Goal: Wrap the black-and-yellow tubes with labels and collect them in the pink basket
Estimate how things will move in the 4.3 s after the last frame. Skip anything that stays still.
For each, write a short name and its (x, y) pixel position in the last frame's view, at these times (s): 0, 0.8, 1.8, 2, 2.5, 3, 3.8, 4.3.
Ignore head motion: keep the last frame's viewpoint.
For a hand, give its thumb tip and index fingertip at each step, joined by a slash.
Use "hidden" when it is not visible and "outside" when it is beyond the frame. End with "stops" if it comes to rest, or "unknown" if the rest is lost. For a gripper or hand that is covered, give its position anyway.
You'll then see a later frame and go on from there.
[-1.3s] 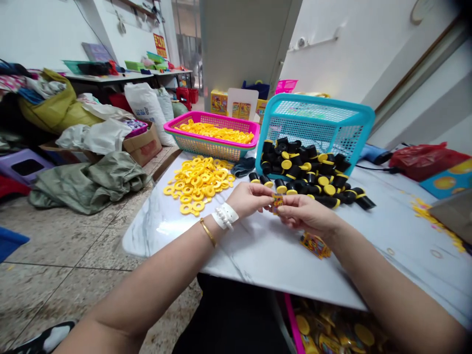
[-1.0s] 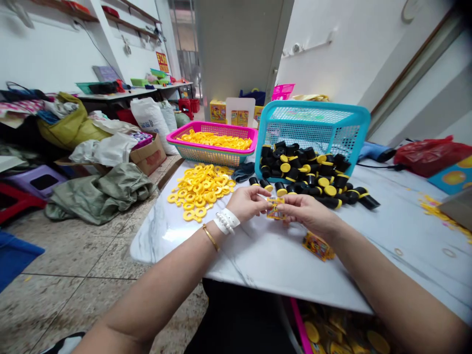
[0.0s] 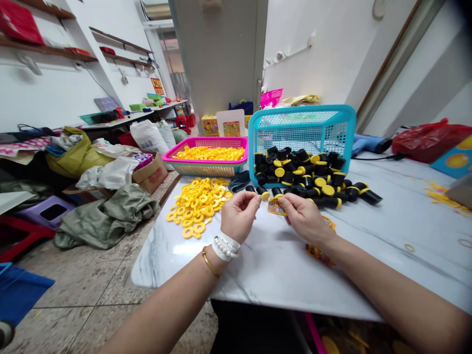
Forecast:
black tube with yellow cap: (277, 193) (277, 193) (277, 193) (277, 193) (277, 193) (280, 197) (272, 200) (272, 202)
colorful printed sleeve label: (276, 206) (274, 209) (272, 209) (272, 210) (271, 209) (262, 205) (256, 200) (258, 202)
left hand: (264, 196)/(263, 202) (272, 205)/(268, 211) (269, 207)/(268, 209) (271, 212)/(269, 210) (271, 207)/(267, 210) (262, 201)/(262, 203) (255, 197)/(255, 199) (255, 198)/(254, 199)
right hand: (278, 198)/(285, 214) (277, 201)/(282, 215) (276, 204)/(283, 217) (274, 207)/(280, 217) (276, 207)/(279, 213) (279, 204)/(277, 193) (274, 204)/(271, 195) (275, 207)/(271, 196)

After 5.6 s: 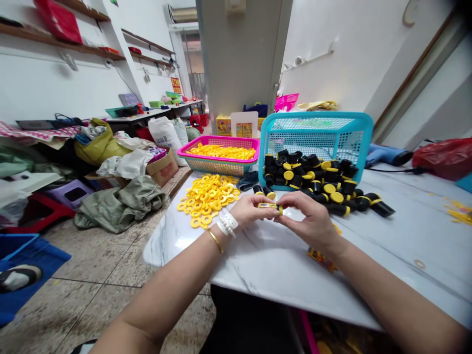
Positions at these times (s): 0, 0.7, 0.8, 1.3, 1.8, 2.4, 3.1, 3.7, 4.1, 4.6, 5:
black tube with yellow cap: (271, 208) (269, 207) (271, 209) (270, 209) (271, 207) (274, 205) (274, 210) (275, 212) (276, 214) (286, 222) outside
colorful printed sleeve label: (267, 206) (266, 206) (268, 208) (268, 209) (268, 207) (272, 205) (272, 209) (274, 211) (274, 213) (284, 220) outside
left hand: (280, 213)/(277, 208) (281, 215)/(275, 206) (280, 212)/(275, 203) (277, 208)/(273, 207) (271, 195)/(267, 205) (273, 199)/(265, 201) (280, 212)/(279, 204) (276, 201)/(277, 215) (277, 203)/(279, 215) (283, 213)/(286, 220) (288, 211)/(282, 214)
right hand: (277, 214)/(279, 204) (275, 216)/(277, 207) (275, 214)/(277, 205) (274, 216)/(277, 209) (277, 214)/(277, 205) (280, 205)/(277, 198) (277, 208)/(279, 211) (282, 214)/(280, 207) (282, 215)/(282, 209) (290, 229)/(290, 218) outside

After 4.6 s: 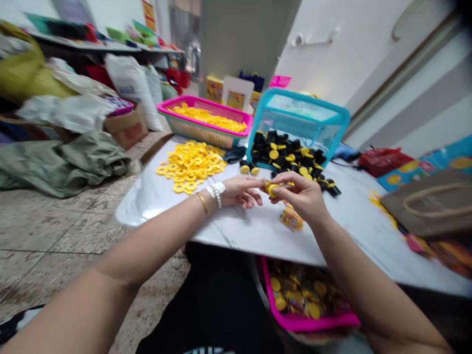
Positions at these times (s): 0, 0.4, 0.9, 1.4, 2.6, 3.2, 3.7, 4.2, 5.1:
black tube with yellow cap: (271, 190) (328, 293) hidden hidden hidden hidden hidden hidden hidden
colorful printed sleeve label: (270, 188) (325, 287) hidden hidden hidden hidden hidden hidden hidden
colorful printed sleeve label: hidden (294, 199) (294, 199) hidden (292, 199) (261, 173) (268, 174) stops
left hand: (270, 182)/(268, 191) (271, 182)/(264, 186) (243, 170)/(240, 176) (239, 161)/(238, 161) (268, 184)/(263, 192) (260, 170)/(252, 176) (259, 163)/(260, 171) stops
right hand: (274, 195)/(274, 187) (327, 292)/(322, 284) (298, 205)/(290, 201) (240, 171)/(240, 167) (294, 205)/(291, 203) (261, 170)/(261, 168) (274, 167)/(270, 180) (271, 170)/(269, 183) (270, 170)/(268, 180)

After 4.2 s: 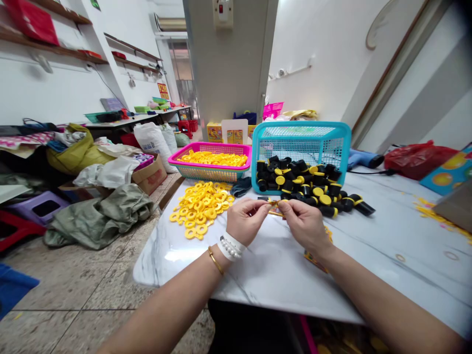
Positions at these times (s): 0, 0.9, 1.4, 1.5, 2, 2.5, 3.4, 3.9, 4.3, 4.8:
black tube with yellow cap: hidden hidden hidden hidden hidden (292, 217) (279, 203) (277, 208) (275, 208) (268, 214)
colorful printed sleeve label: (275, 208) (275, 206) (275, 209) (274, 209) (272, 210) (263, 206) (264, 205) (263, 207) (266, 208) (264, 215)
left hand: (269, 206)/(270, 207) (267, 203)/(268, 208) (268, 203)/(269, 207) (270, 205)/(271, 208) (269, 208)/(268, 207) (264, 204)/(257, 206) (261, 206)/(264, 203) (261, 203)/(262, 205) (271, 207)/(268, 205) (271, 207)/(273, 211)
right hand: (280, 203)/(282, 216) (279, 204)/(280, 213) (281, 205)/(282, 216) (280, 205)/(282, 217) (273, 209)/(276, 221) (293, 220)/(284, 211) (281, 205)/(284, 201) (276, 214)/(282, 208) (277, 219)/(279, 203) (275, 220)/(271, 211)

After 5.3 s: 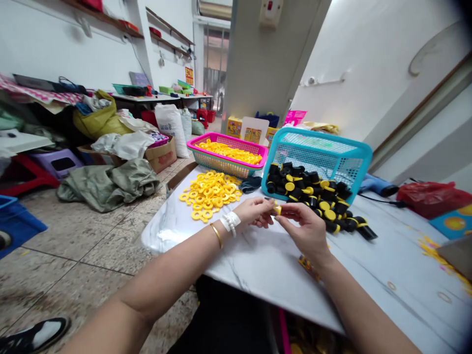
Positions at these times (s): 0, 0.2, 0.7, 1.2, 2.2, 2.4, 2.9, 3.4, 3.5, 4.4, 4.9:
black tube with yellow cap: (274, 209) (275, 206) (276, 218) (293, 255) hidden hidden hidden hidden hidden hidden hidden
colorful printed sleeve label: (271, 208) (272, 205) (274, 216) (291, 254) hidden hidden hidden hidden hidden hidden hidden
colorful printed sleeve label: hidden hidden hidden hidden (309, 237) (284, 213) (279, 218) (291, 208) (288, 208) (269, 202) (256, 194)
left hand: (281, 204)/(274, 211) (281, 205)/(272, 212) (280, 202)/(279, 219) (283, 204)/(281, 221) (288, 221)/(280, 226) (286, 212)/(281, 221) (285, 224)/(271, 234) (277, 201)/(274, 211) (280, 203)/(278, 211) (269, 197)/(266, 203) (258, 190)/(254, 194)
right hand: (276, 217)/(279, 208) (276, 217)/(280, 211) (282, 220)/(281, 213) (293, 277)/(288, 257) (306, 244)/(303, 241) (290, 218)/(284, 214) (281, 219)/(285, 231) (294, 202)/(292, 214) (293, 201)/(289, 214) (287, 201)/(284, 210) (270, 204)/(266, 195)

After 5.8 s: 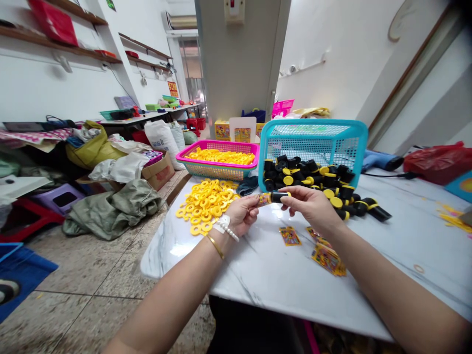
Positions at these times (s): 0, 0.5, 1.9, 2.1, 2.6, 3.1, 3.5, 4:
black tube with yellow cap: (280, 198) hidden (269, 208) (271, 209) (270, 208) (274, 210) (274, 210) (275, 222)
colorful printed sleeve label: (264, 199) (266, 202) (265, 208) (267, 209) (268, 207) (271, 210) (272, 209) (273, 221)
left hand: (261, 197)/(262, 198) (262, 198)/(262, 200) (272, 200)/(273, 206) (273, 205)/(271, 206) (272, 206)/(269, 205) (270, 201)/(269, 213) (273, 198)/(274, 213) (276, 201)/(278, 222)

